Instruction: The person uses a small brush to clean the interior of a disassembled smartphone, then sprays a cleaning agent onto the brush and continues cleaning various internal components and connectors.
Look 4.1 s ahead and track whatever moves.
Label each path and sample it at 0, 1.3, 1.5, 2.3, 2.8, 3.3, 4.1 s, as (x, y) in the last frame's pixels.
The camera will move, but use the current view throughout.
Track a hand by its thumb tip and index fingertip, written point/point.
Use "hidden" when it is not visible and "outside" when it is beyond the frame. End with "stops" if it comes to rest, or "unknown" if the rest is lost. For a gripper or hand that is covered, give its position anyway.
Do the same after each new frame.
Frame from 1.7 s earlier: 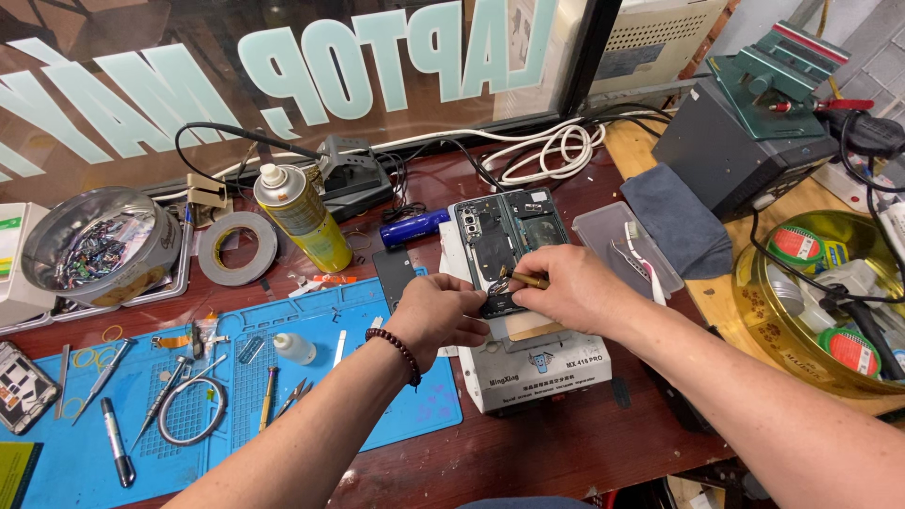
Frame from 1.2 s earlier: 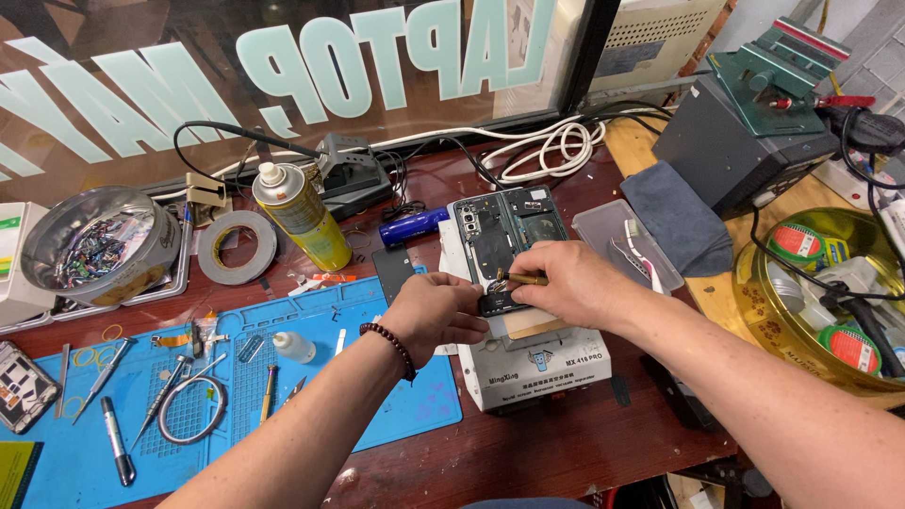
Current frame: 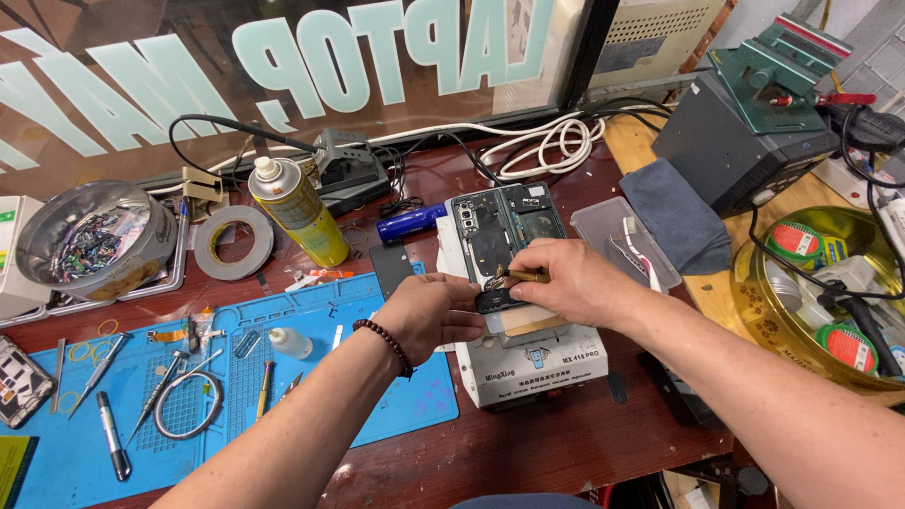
brass precision screwdriver: (527, 276) (545, 266) (538, 266) (538, 264) (539, 269) (510, 243) (499, 220)
left hand: (473, 287)/(472, 292) (495, 295)/(481, 297) (494, 294)/(482, 298) (492, 301)/(481, 305) (497, 299)/(483, 310) (505, 294)/(487, 258) (490, 274)/(491, 269)
right hand: (514, 293)/(515, 280) (525, 295)/(550, 288) (523, 297)/(547, 285) (528, 295)/(544, 290) (526, 294)/(542, 289) (513, 250)/(496, 234) (498, 228)/(491, 215)

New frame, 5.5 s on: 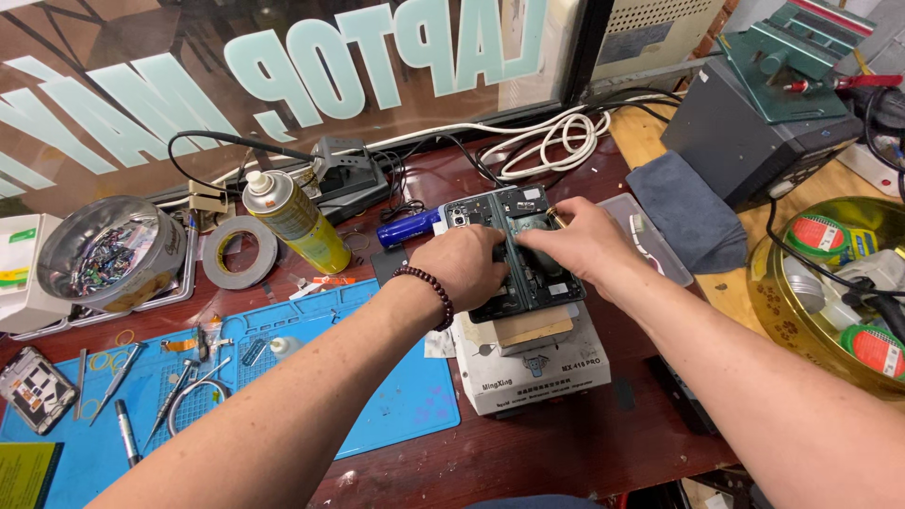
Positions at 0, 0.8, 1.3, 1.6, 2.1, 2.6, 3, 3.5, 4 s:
brass precision screwdriver: (559, 219) (651, 224) (649, 262) (614, 271) (646, 255) (659, 267) (673, 280) (695, 300) (695, 300)
white toothbrush bunched with a metal tool: (645, 246) (652, 270) (647, 269) (616, 279) (639, 339) stops
translucent plastic box: (636, 243) (636, 243) (636, 243) (636, 243) (636, 243) (636, 243) (631, 246) (681, 211) (688, 211)
left hand: (503, 271)/(502, 248) (517, 272)/(493, 263) (512, 270)/(492, 264) (511, 272)/(494, 263) (510, 271)/(494, 265) (510, 273)/(492, 266) (586, 259)/(566, 220) (677, 239)/(599, 225) (729, 273)/(605, 196)
right hand: (527, 239)/(552, 221) (644, 233)/(639, 238) (643, 277)/(650, 262) (612, 285)/(617, 271) (639, 270)/(651, 269) (636, 269)/(683, 243) (624, 279)/(668, 241) (669, 245)/(692, 212) (717, 226)/(689, 212)

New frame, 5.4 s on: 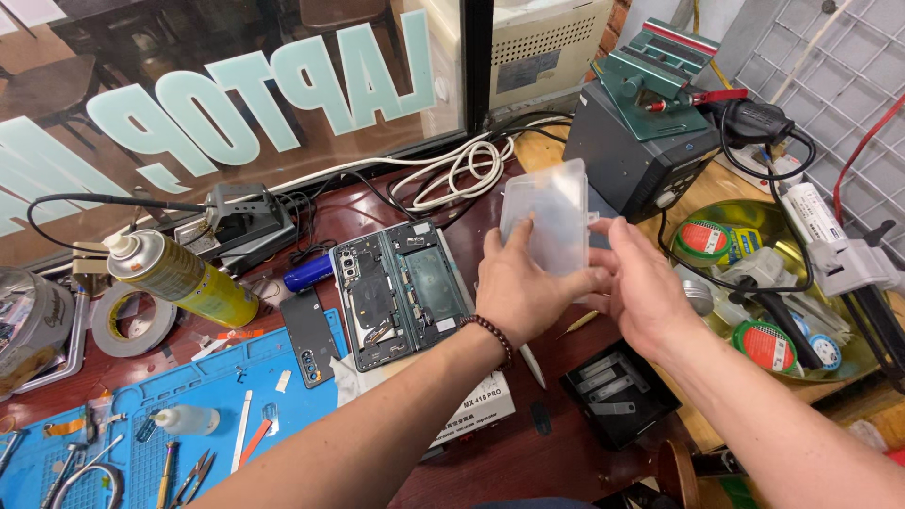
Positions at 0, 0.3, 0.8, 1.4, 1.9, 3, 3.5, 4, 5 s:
brass precision screwdriver: (583, 321) (583, 321) (583, 321) (583, 321) (583, 321) (583, 321) (583, 321) (604, 313) (582, 236)
translucent plastic box: (546, 222) (549, 235) (511, 269) stops
left hand: (601, 277)/(520, 220) (572, 274)/(524, 227) (366, 318)/(348, 307) (408, 327)/(379, 303) (421, 323)/(402, 321) (420, 283)/(400, 283) (417, 283)/(403, 285) (366, 269)/(376, 283) (390, 298)/(385, 308)
right hand: (614, 227)/(588, 227) (572, 250)/(569, 240) (547, 222)/(555, 201) (475, 265)/(478, 259) (423, 303)/(421, 282) (431, 297)/(432, 275) (433, 288)/(428, 273) (603, 288)/(603, 287) (582, 235)/(584, 238)

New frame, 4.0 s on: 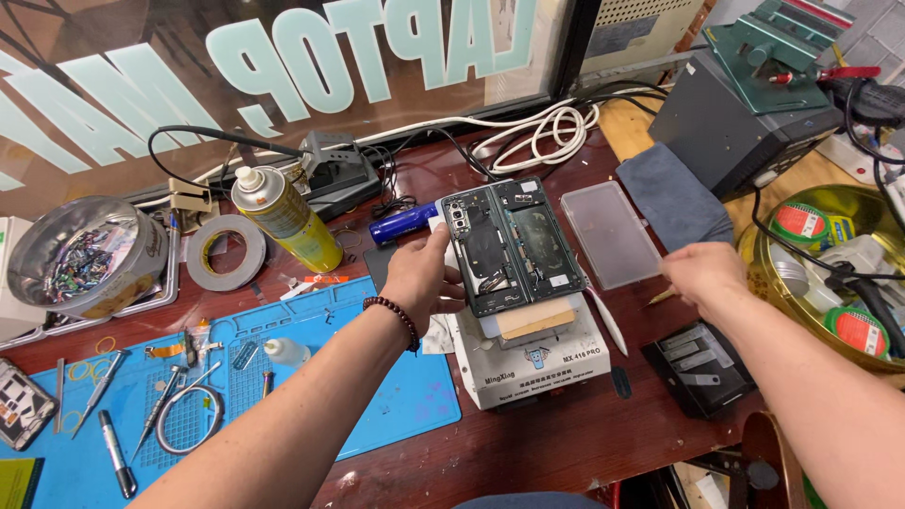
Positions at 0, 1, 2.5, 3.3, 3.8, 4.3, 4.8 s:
brass precision screwdriver: (667, 293) (666, 212) (560, 178) (592, 168) (554, 177) (534, 190) (521, 193)
left hand: (447, 227)/(448, 244) (471, 258)/(458, 268) (438, 254)/(432, 257) (428, 234)/(410, 223) (506, 229)/(492, 226) (491, 244)/(479, 252) (490, 250)/(477, 260)
right hand: (665, 269)/(665, 268) (660, 212)/(660, 215) (539, 187)/(551, 179) (573, 171)/(583, 167) (542, 172)/(545, 177) (524, 188)/(542, 158) (511, 198)/(553, 130)

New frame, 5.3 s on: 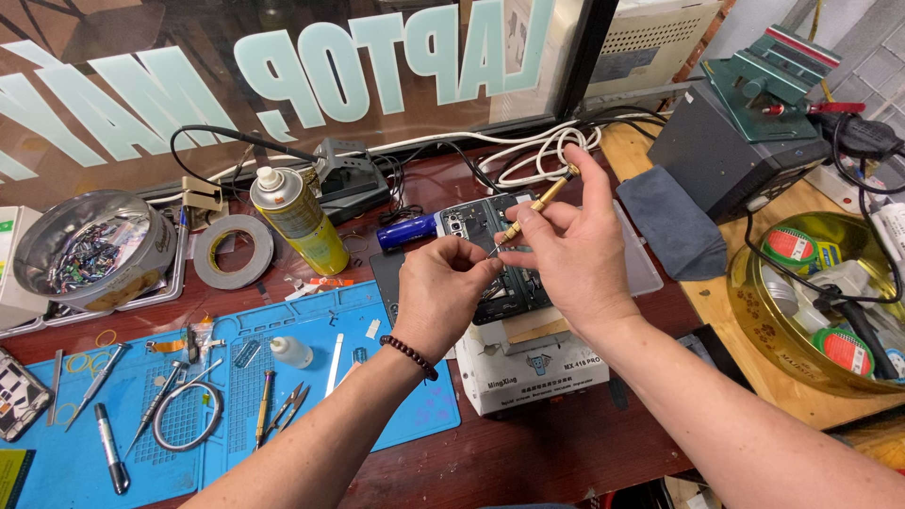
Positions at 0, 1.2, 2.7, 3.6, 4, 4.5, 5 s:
brass precision screwdriver: (537, 205) (517, 259) (509, 257) (488, 248) (477, 250) (488, 250) (597, 181)
left hand: (497, 262)/(484, 269) (482, 303)/(459, 289) (506, 303)/(492, 303) (478, 295)/(464, 293) (473, 292)/(457, 289) (478, 289)/(463, 292) (468, 301)/(454, 307)
right hand: (523, 210)/(564, 151) (512, 271)/(532, 204) (497, 277)/(497, 244) (477, 266)/(471, 233) (479, 259)/(463, 244) (481, 262)/(477, 231) (583, 178)/(614, 148)

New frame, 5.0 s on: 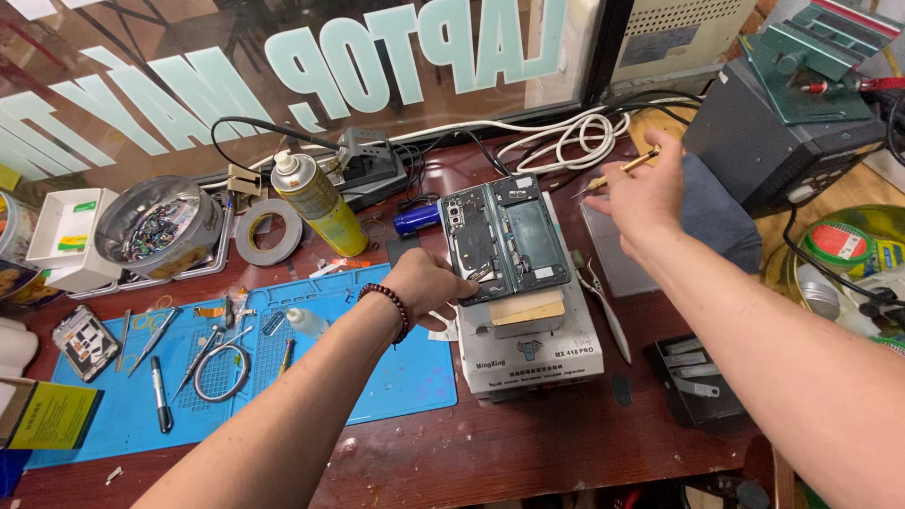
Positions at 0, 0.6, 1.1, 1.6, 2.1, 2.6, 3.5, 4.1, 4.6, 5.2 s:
brass precision screwdriver: (621, 170) (574, 191) (600, 183) (526, 206) (526, 210) (528, 215) (540, 227) (528, 239) (519, 238) (507, 238)
left hand: (476, 287)/(463, 292) (473, 289)/(459, 295) (486, 257)/(473, 252) (496, 261)/(480, 265) (497, 264)/(484, 275) (496, 269)/(483, 280) (472, 277)/(446, 256) (500, 283)/(463, 255) (503, 279)/(474, 265) (502, 282)/(478, 268)
right hand: (605, 167)/(641, 135) (564, 192)/(586, 161) (593, 176)/(623, 146) (520, 203)/(543, 139) (517, 206)/(541, 146) (519, 212)/(542, 155) (532, 232)/(532, 173) (520, 247)/(514, 193) (501, 247)/(512, 236) (504, 251)/(507, 238)

